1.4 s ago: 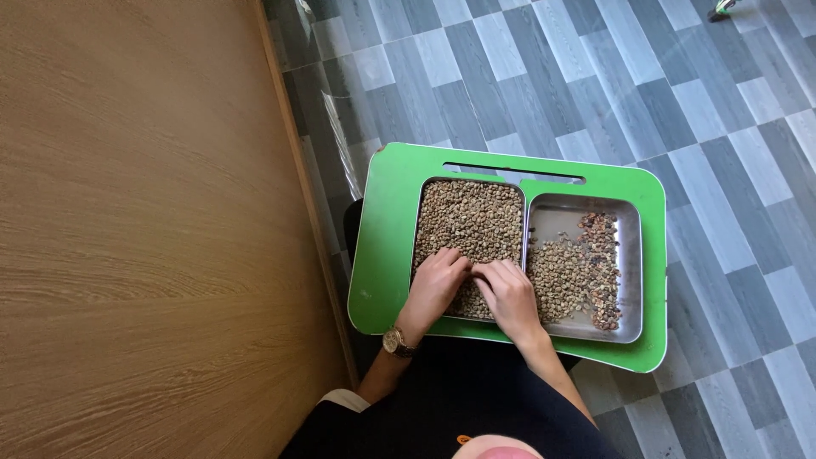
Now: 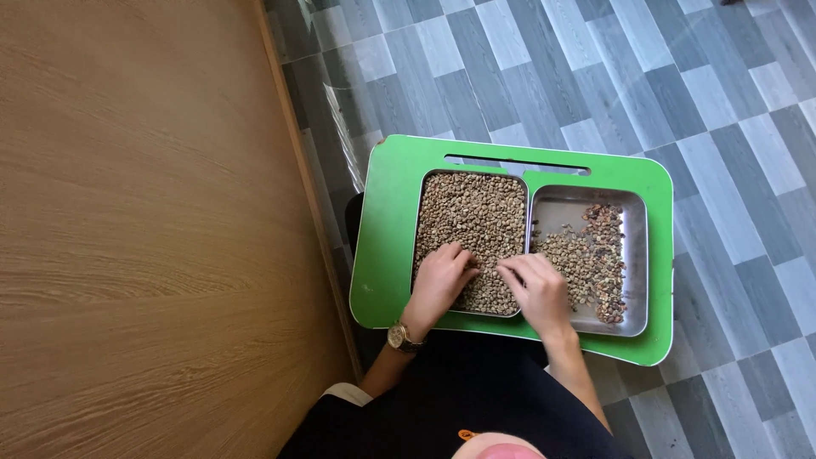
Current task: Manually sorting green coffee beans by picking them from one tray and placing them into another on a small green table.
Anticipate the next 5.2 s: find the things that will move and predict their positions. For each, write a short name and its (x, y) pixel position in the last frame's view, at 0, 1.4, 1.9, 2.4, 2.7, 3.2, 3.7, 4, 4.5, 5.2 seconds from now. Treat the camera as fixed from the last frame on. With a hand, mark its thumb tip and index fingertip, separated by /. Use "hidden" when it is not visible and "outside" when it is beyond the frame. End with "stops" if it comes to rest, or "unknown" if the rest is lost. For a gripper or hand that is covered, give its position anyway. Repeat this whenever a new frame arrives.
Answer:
green coffee bean: hidden hidden (479, 256) (481, 261) (497, 268) hidden hidden hidden hidden hidden
left hand: (478, 274)/(470, 265) (480, 263)/(482, 264) (477, 261)/(478, 252) (477, 262)/(478, 250) (487, 269)/(489, 258) (470, 256)/(462, 244) (471, 260)/(468, 253) stops
right hand: (501, 267)/(500, 268) (488, 266)/(488, 262) (537, 276)/(550, 266) (474, 272)/(483, 269) (501, 268)/(505, 268) (508, 280)/(524, 258) (473, 269)/(473, 260) (473, 262)/(471, 257) (471, 263)/(473, 261) (477, 255)/(477, 258)

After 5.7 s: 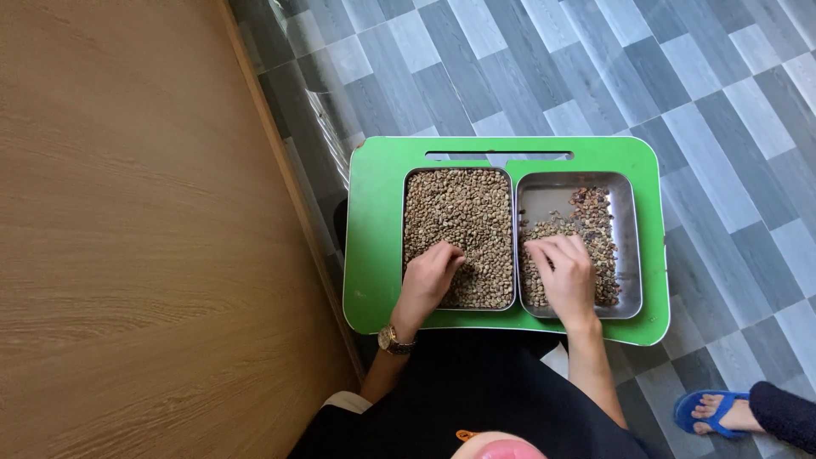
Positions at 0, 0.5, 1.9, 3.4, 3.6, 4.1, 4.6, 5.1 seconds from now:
green coffee bean: hidden hidden hidden (461, 248) (461, 248) (494, 242) hidden hidden
right hand: (529, 247)/(527, 246) (469, 258)/(472, 260) (468, 265)/(470, 246) (465, 253)/(464, 249) (466, 253)/(463, 248) (495, 244)/(494, 243) (484, 253)/(487, 249) (461, 262)/(467, 259)

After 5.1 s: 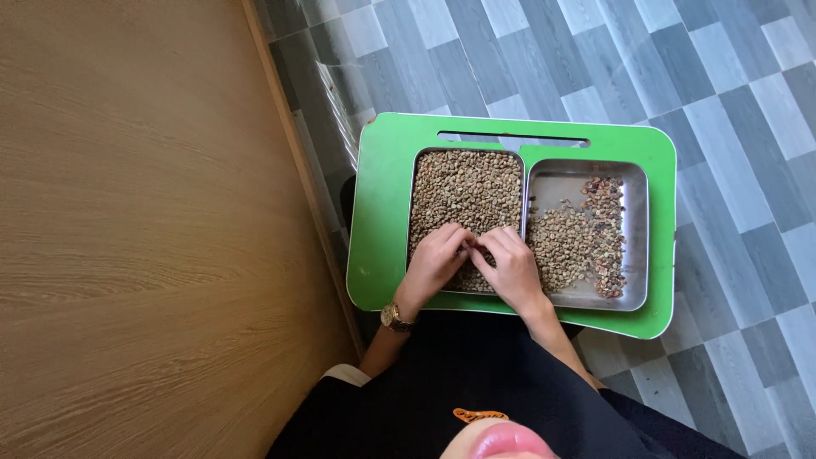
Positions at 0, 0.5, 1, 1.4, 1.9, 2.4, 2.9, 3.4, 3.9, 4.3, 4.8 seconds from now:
green coffee bean: (473, 244) (480, 248) (531, 240) hidden hidden hidden hidden hidden hidden hidden hidden
green coffee bean: hidden hidden hidden hidden (476, 243) (494, 244) (540, 243) hidden hidden hidden hidden
left hand: (467, 252)/(471, 246) (476, 256)/(473, 248) (472, 251)/(466, 248) (474, 243)/(466, 244) (478, 250)/(472, 245) (476, 259)/(470, 243) (473, 251)/(469, 241) (475, 244)/(466, 201) (468, 253)/(467, 239) (474, 233)/(464, 231) (475, 231)/(465, 233)
right hand: (470, 248)/(476, 246) (479, 251)/(483, 251) (533, 243)/(533, 244) (518, 236)/(519, 235) (474, 247)/(477, 248) (495, 245)/(495, 246) (540, 244)/(539, 243) (518, 228)/(520, 228) (481, 245)/(485, 222) (473, 242)/(471, 219) (475, 241)/(474, 224)

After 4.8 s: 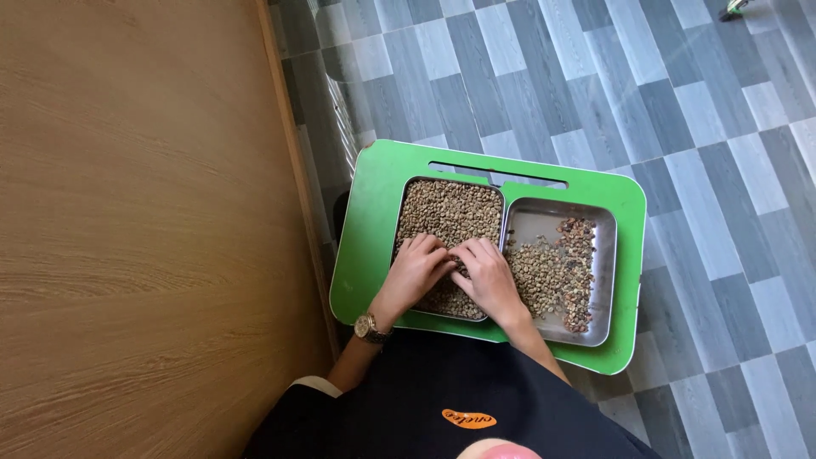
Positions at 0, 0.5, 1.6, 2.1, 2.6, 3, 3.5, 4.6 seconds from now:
green coffee bean: hidden hidden hidden (468, 267) (485, 275) hidden hidden hidden
left hand: (453, 264)/(443, 265) (449, 278)/(441, 266) (449, 272)/(444, 265) (468, 284)/(458, 274) (460, 265)/(450, 259) (453, 261)/(446, 257) (451, 257)/(440, 263) (463, 268)/(453, 269)
right hand: (453, 272)/(453, 256) (454, 267)/(457, 264) (506, 275)/(511, 264) (465, 273)/(471, 273) (484, 275)/(492, 279) (491, 271)/(501, 269) (458, 271)/(460, 254) (507, 277)/(513, 280)

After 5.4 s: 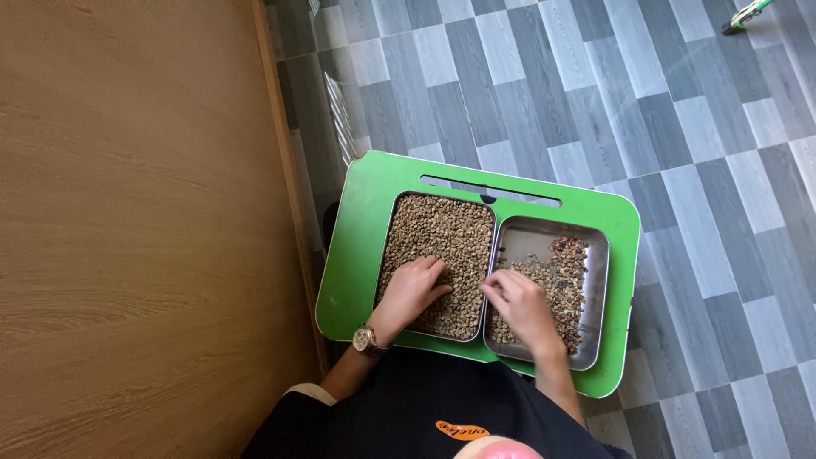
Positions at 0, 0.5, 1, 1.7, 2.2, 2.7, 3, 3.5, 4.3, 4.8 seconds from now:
green coffee bean: hidden hidden hidden hidden hidden (473, 295) (508, 294) hidden hidden hidden
right hand: (485, 288)/(488, 287) (452, 295)/(457, 275) (446, 288)/(444, 281) (489, 291)/(487, 276) (474, 288)/(478, 283) (476, 294)/(481, 294) (507, 296)/(513, 295) (451, 302)/(451, 284) (451, 286)/(449, 282) (452, 285)/(451, 283)

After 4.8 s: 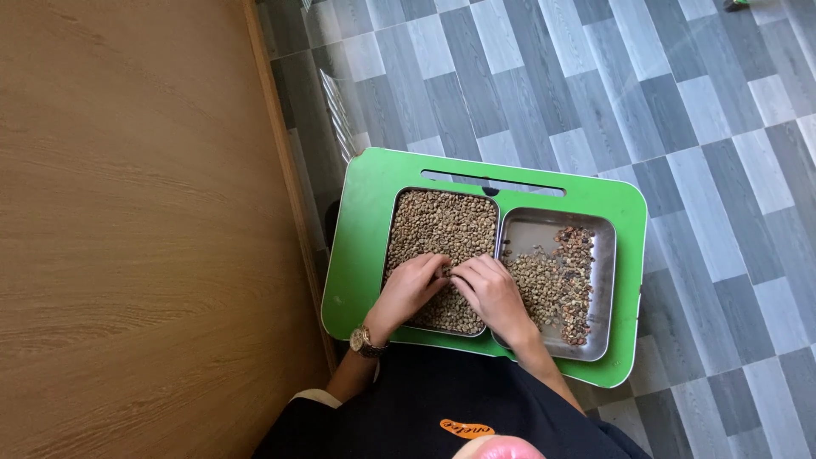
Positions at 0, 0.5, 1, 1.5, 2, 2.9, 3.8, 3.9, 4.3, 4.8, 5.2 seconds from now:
green coffee bean: (450, 273) (471, 272) (509, 283) hidden hidden hidden hidden hidden hidden hidden hidden
green coffee bean: hidden hidden hidden (467, 268) (486, 280) hidden hidden hidden hidden hidden hidden
left hand: (443, 283)/(449, 267) (447, 274)/(451, 261) (446, 279)/(458, 261) (465, 281)/(475, 266) (449, 290)/(446, 269) (446, 277)/(437, 279) (443, 274)/(436, 244) (444, 276)/(439, 243) (445, 287)/(449, 251) (439, 271)/(451, 247) (444, 286)/(440, 272)
right hand: (455, 278)/(454, 276) (474, 276)/(477, 276) (510, 284)/(511, 283) (456, 277)/(468, 279) (486, 281)/(496, 288) (454, 292)/(454, 276) (449, 309)/(445, 258) (449, 309)/(443, 258) (454, 291)/(439, 266) (448, 277)/(438, 261) (449, 294)/(450, 278)

